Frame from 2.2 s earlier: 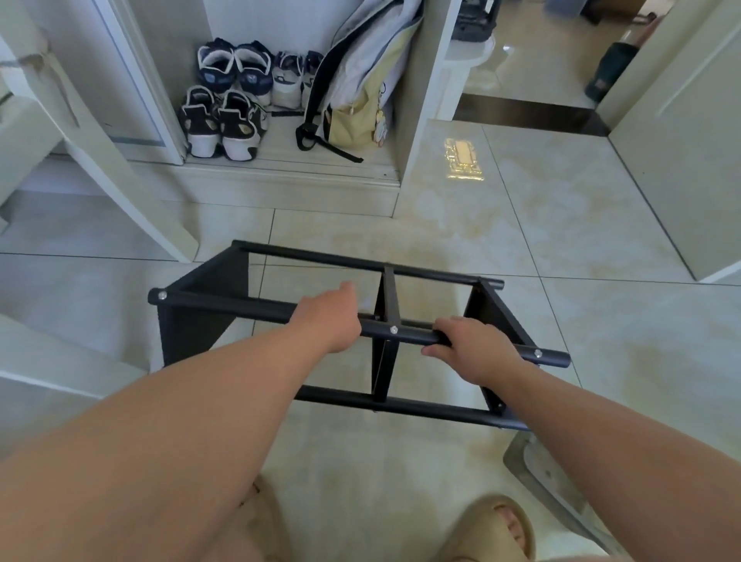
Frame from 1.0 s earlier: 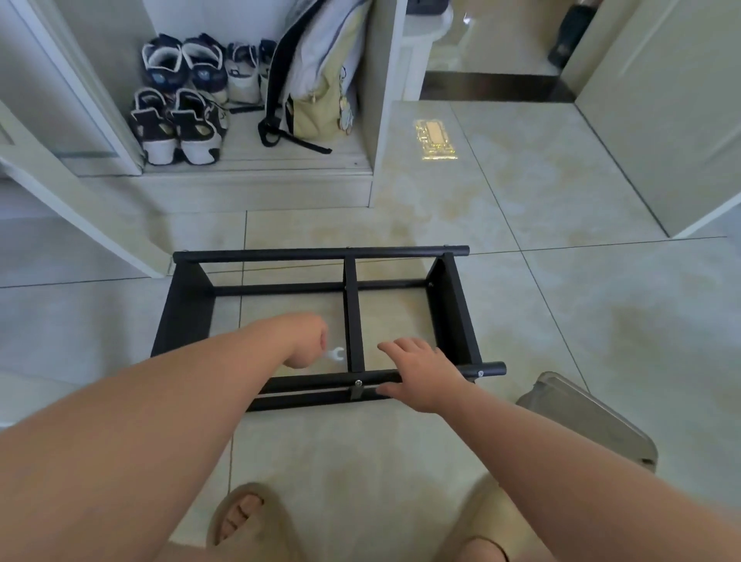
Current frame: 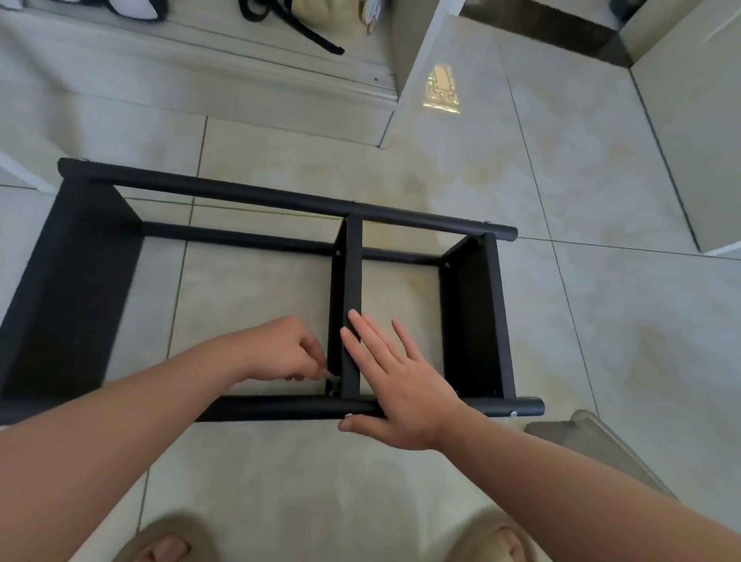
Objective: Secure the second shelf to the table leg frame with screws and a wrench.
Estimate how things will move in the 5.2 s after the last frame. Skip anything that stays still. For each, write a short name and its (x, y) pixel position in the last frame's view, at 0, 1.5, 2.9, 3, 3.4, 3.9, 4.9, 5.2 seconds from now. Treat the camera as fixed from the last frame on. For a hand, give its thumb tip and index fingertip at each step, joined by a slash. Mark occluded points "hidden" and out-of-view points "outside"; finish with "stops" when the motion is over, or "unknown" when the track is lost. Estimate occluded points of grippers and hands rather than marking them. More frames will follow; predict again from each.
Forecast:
small silver wrench: (328, 374) (337, 345) (332, 366) (331, 369) (330, 378) (326, 378) (336, 347) (335, 347)
left hand: (323, 375)/(327, 376) (342, 347)/(343, 344) (326, 361)/(329, 370) (323, 366)/(326, 374) (320, 384)/(322, 389) (318, 379)/(325, 375) (338, 346)/(342, 348) (341, 344)/(340, 347)

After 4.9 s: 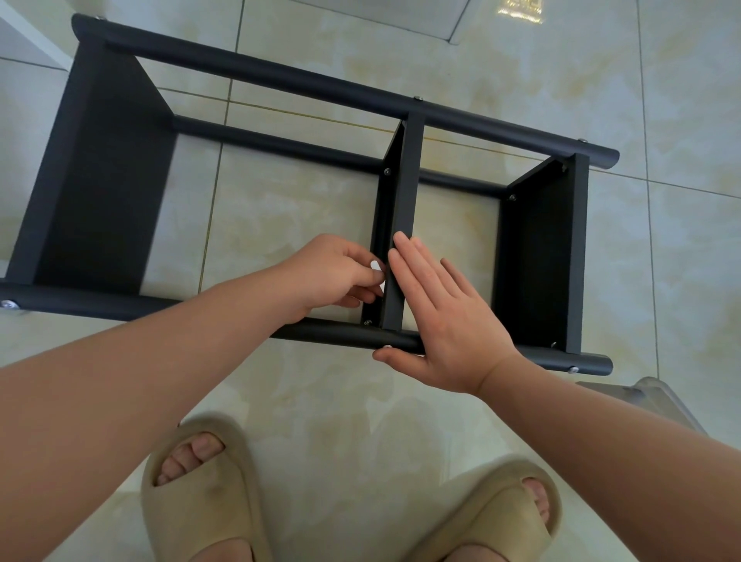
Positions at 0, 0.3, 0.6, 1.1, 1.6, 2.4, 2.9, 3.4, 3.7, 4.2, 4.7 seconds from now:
small silver wrench: (379, 273) (378, 274) (379, 283) (375, 291) (370, 302) (360, 309) (374, 280) (377, 278) (378, 276) (377, 288) (374, 294)
left hand: (381, 273)/(386, 276) (385, 271)/(383, 274) (385, 274)/(380, 285) (371, 280)/(373, 294) (361, 301)/(362, 309) (353, 307)/(358, 306) (382, 281)/(384, 289) (383, 277)/(383, 283) (386, 273)/(383, 280) (376, 277)/(378, 290) (368, 288)/(370, 300)

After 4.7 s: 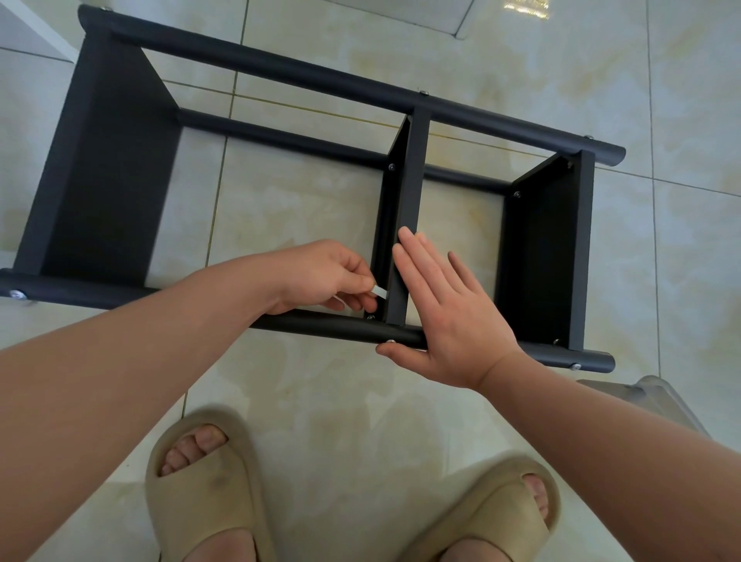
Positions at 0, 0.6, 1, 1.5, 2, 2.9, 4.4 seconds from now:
black metal table frame with shelves: (398, 214) (399, 214) (398, 214) (396, 222) (396, 224) (409, 272) (457, 472)
small silver wrench: (377, 290) (375, 301) (376, 307) (389, 109) (395, 63) (377, 217) (423, 450)
left hand: (371, 283)/(374, 295) (368, 300)/(372, 309) (370, 310)/(370, 319) (357, 112)/(356, 119) (369, 62)/(372, 67) (325, 231)/(328, 233) (388, 441)/(404, 450)
right hand: (377, 339)/(400, 246) (377, 339)/(400, 246) (377, 339)/(401, 246) (422, 228)/(445, 151) (469, 146)/(476, 103) (517, 352)/(518, 308) outside/(511, 370)

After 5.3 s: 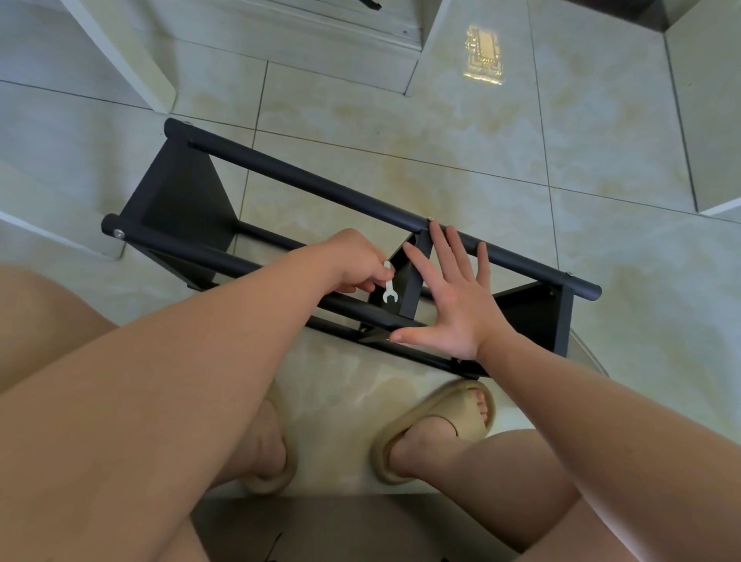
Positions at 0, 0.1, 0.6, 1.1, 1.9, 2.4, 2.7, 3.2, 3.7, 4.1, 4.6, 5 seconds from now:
small silver wrench: (389, 285) (395, 285) (399, 279) (399, 275) (397, 282) (395, 289) (393, 291) (390, 301) (385, 295) (396, 285) (399, 271) (399, 277)
left hand: (393, 272)/(391, 271) (396, 273)/(395, 268) (401, 275)/(401, 275) (402, 271)/(402, 272) (396, 273)/(397, 287) (387, 281)/(393, 293) (384, 285)/(389, 301) (381, 297)/(380, 307) (377, 290)/(384, 293) (397, 276)/(395, 286) (401, 268)/(396, 269) (400, 272)/(400, 280)

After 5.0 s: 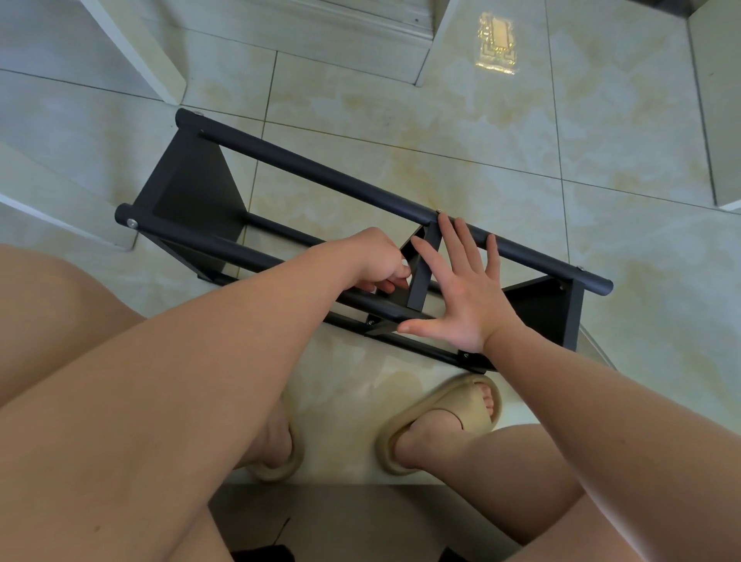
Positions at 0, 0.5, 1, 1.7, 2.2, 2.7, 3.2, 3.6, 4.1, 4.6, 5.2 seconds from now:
small silver wrench: (406, 270) (405, 276) (401, 283) (399, 292) (392, 288) (404, 279) (409, 267) (408, 269) (404, 278) (400, 285) (399, 294)
left hand: (408, 265)/(408, 273) (403, 263)/(407, 275) (389, 277)/(403, 288) (388, 291)/(384, 302) (382, 284)/(392, 286) (402, 270)/(403, 279) (407, 259)/(410, 266) (408, 260)/(410, 270) (399, 265)/(404, 276) (388, 280)/(399, 293) (387, 294)/(395, 300)

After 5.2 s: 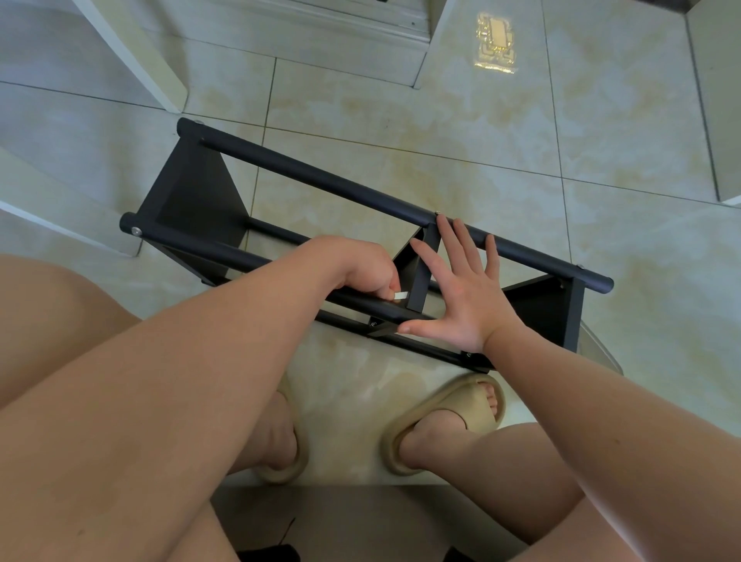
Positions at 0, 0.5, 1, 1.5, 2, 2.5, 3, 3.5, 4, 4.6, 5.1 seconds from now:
black metal table frame with shelves: (406, 282) (407, 280) (407, 279) (407, 280) (406, 280) (406, 281) (406, 281) (406, 281) (407, 268) (390, 219) (425, 233)
small silver wrench: (399, 295) (400, 286) (406, 270) (409, 271) (408, 272) (406, 277) (402, 283) (401, 291) (400, 281) (384, 191) (601, 295)
left hand: (387, 296)/(396, 301) (392, 280)/(402, 283) (409, 266)/(410, 266) (409, 259)/(408, 264) (408, 261)/(409, 271) (403, 263)/(407, 278) (394, 274)/(401, 289) (389, 288)/(394, 300) (382, 279)/(378, 291) (362, 203)/(363, 197) (590, 292)/(590, 297)
right hand: (395, 322)/(413, 239) (396, 318)/(415, 237) (397, 319)/(414, 237) (396, 320)/(415, 236) (395, 322)/(414, 238) (395, 322)/(413, 238) (395, 322)/(414, 238) (395, 321)/(414, 238) (396, 308)/(413, 226) (403, 234)/(412, 171) (616, 314)/(616, 284)

